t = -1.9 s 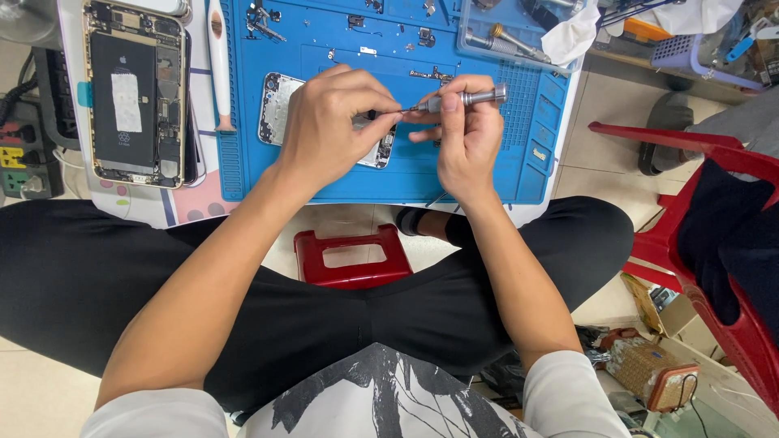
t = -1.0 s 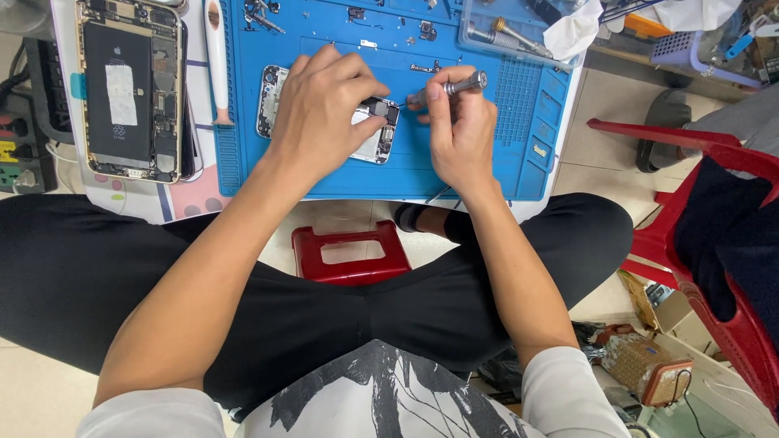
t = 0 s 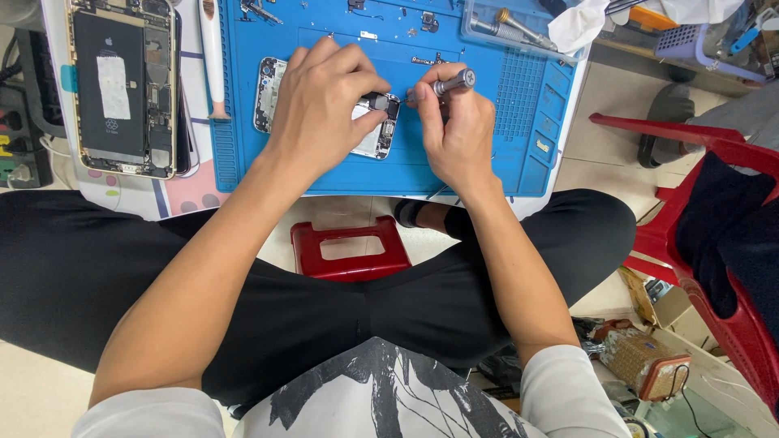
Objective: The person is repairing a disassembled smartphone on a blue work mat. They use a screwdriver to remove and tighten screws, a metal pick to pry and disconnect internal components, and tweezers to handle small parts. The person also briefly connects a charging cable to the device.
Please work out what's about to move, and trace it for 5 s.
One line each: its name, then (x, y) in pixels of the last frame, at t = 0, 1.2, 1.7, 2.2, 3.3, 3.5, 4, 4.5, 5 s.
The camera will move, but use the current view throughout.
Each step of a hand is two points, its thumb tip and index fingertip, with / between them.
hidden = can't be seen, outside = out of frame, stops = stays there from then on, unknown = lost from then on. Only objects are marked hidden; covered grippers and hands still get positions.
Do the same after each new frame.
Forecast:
silver precision screwdriver: (441, 88) (437, 89) (434, 87) (418, 96) (437, 82) (432, 81) (421, 83) stops
left hand: (387, 116)/(386, 85) (386, 117)/(387, 90) (385, 106)/(385, 106) (385, 106)/(385, 105) (381, 108)/(382, 104) (378, 107)/(380, 106) (379, 109)/(381, 106) (381, 110)/(378, 109) (379, 110)/(373, 112)
right hand: (424, 85)/(424, 88) (419, 89)/(421, 89) (405, 89)/(418, 81) (420, 79)/(426, 86) (413, 88)/(423, 84) (402, 77)/(414, 56) (404, 91)/(414, 54) (414, 93)/(416, 79) (411, 92)/(416, 75)

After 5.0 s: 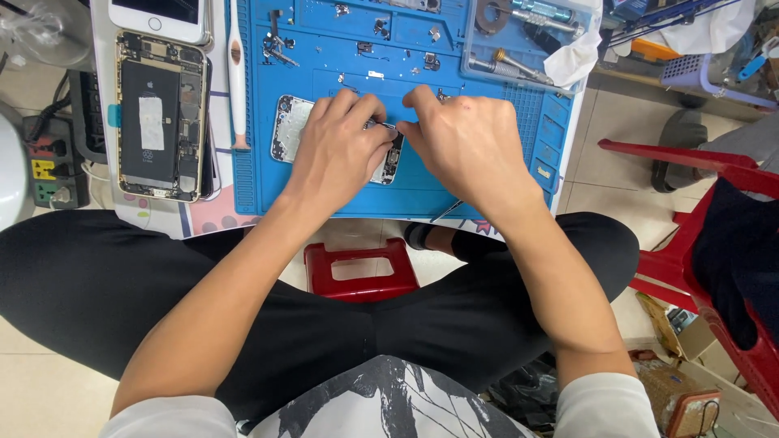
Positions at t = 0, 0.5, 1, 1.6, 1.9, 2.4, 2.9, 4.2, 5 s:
silver precision screwdriver: (425, 122) (424, 124) (427, 124) (422, 127) (419, 129) (415, 132) (515, 69) (530, 48) (530, 48)
left hand: (388, 139)/(383, 141) (388, 137)/(391, 134) (388, 137)/(390, 132) (385, 133)/(379, 134) (385, 133)/(379, 136) (386, 135)/(382, 135) (387, 138)/(387, 134) (364, 133)/(364, 114) (364, 146)/(362, 142)
right hand: (417, 123)/(421, 109) (413, 122)/(426, 92) (417, 125)/(420, 100) (401, 119)/(420, 118) (408, 120)/(419, 126) (387, 139)/(412, 112) (512, 75)/(519, 70) (514, 90)/(511, 83) (390, 135)/(392, 140)

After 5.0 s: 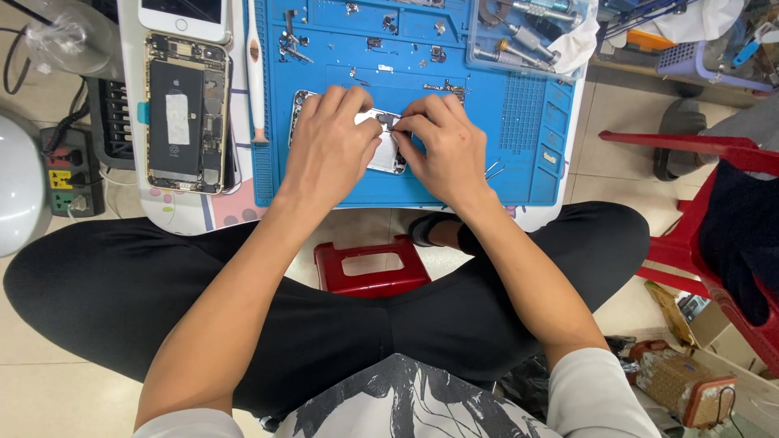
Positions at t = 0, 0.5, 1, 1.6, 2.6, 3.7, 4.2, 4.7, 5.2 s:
small metal phone part: hidden hidden hidden hidden hidden (402, 122) (421, 142) (560, 81) (557, 83)
left hand: (373, 140)/(371, 136) (379, 131)/(374, 129) (386, 128)/(386, 102) (387, 123)/(385, 110) (384, 128)/(387, 110) (379, 129)/(390, 116) (407, 148)/(417, 137) (388, 130)/(403, 125) (389, 130)/(403, 126)
right hand: (398, 127)/(400, 132) (399, 119)/(397, 116) (397, 122)/(404, 127) (587, 85)/(573, 78) (571, 83)/(574, 80) (423, 126)/(423, 130) (449, 142)/(449, 143) (582, 99)/(565, 85) (579, 94)/(563, 82)

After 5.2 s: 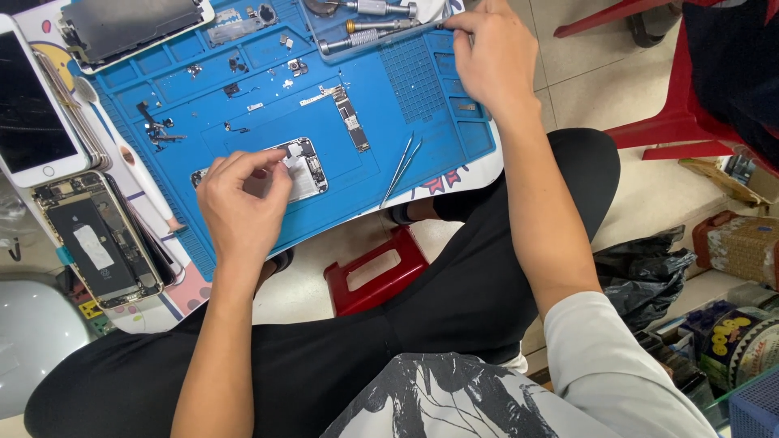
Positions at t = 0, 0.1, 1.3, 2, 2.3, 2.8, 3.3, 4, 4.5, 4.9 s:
small metal phone part: (441, 26) (439, 23) hidden (440, 21) (440, 21) (440, 23) (425, 30) stops
left hand: (277, 166)/(289, 155) (278, 165)/(289, 156) (273, 164)/(281, 156) (273, 163)/(282, 155) (274, 163)/(282, 153) (269, 164)/(278, 155) (243, 168)/(252, 153) (251, 172)/(261, 164) (255, 170)/(256, 148) (259, 166)/(264, 150)
right hand: (464, 26)/(446, 22) (463, 22)/(447, 17) (457, 12)/(460, 26) (472, 16)/(478, 32) (444, 36)/(445, 41) (454, 22)/(451, 27) (323, 134)/(317, 131) (285, 153)/(281, 156) stops

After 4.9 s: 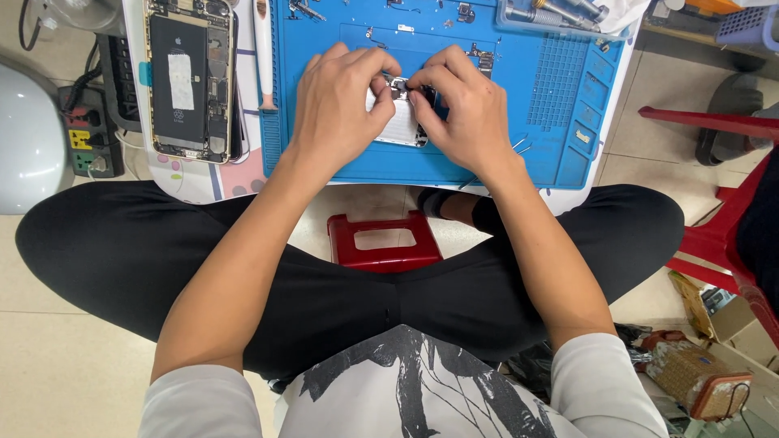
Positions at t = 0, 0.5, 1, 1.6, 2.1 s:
left hand: (380, 89)/(395, 75) (388, 87)/(380, 76) (401, 97)/(387, 89) stops
right hand: (417, 90)/(413, 88) (420, 97)/(425, 89) (416, 97)/(430, 96) (416, 98)/(434, 106) (415, 99)/(436, 105)

